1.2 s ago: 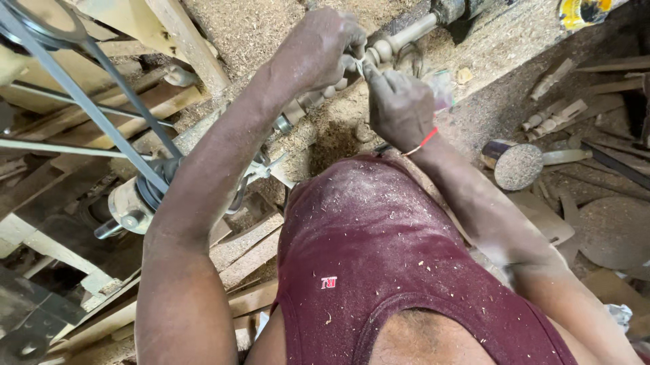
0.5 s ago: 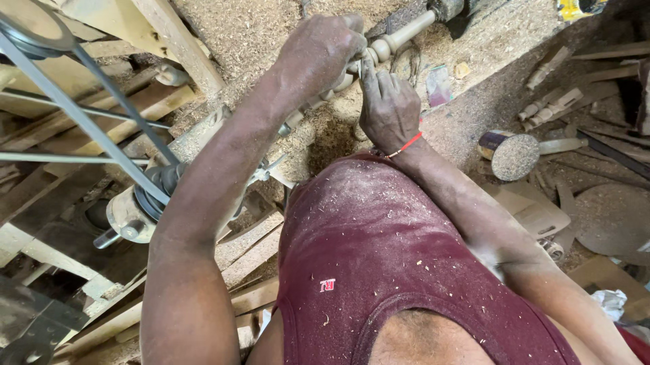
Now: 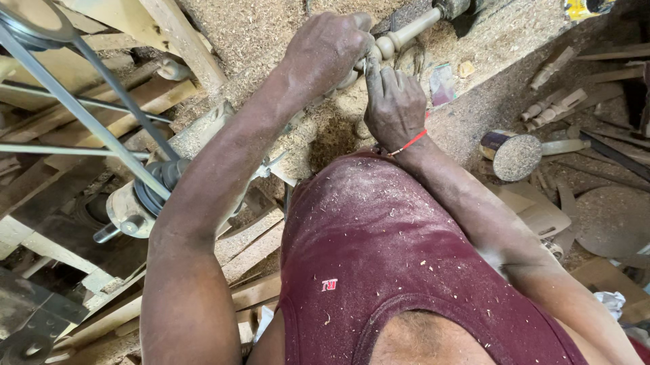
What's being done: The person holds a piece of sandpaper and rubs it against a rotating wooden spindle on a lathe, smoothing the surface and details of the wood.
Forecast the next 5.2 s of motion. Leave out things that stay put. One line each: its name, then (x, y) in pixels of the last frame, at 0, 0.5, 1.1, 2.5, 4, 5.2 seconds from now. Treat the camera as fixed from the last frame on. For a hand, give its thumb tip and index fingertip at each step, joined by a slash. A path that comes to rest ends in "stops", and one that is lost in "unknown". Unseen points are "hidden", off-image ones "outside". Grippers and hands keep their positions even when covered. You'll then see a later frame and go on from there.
left hand: (359, 57)/(360, 54) (356, 47)/(355, 45) (349, 50)/(353, 47) (354, 55)/(349, 51) (337, 67)/(342, 61) (342, 63)/(347, 54)

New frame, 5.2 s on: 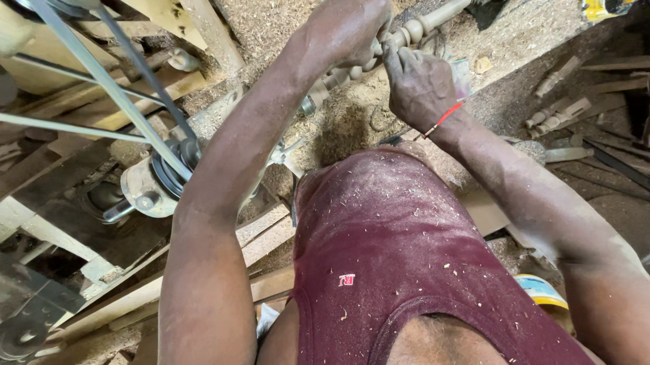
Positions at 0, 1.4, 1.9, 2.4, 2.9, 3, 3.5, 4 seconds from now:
small piece of sandpaper: (382, 46) (371, 41) (375, 41) (374, 48) (377, 46) (379, 46) (388, 36) (362, 45)
left hand: (366, 46)/(372, 37) (366, 57)/(361, 37) (370, 44)/(373, 35) (366, 46)/(376, 38) (374, 47)/(374, 33) (377, 46)/(376, 32) (383, 38)/(382, 26) (360, 49)/(362, 36)
right hand: (400, 72)/(390, 41) (372, 64)/(381, 47) (371, 64)/(382, 48) (375, 68)/(384, 47) (378, 59)/(375, 55) (379, 59)/(375, 52) (387, 46)/(382, 43) (365, 66)/(373, 55)

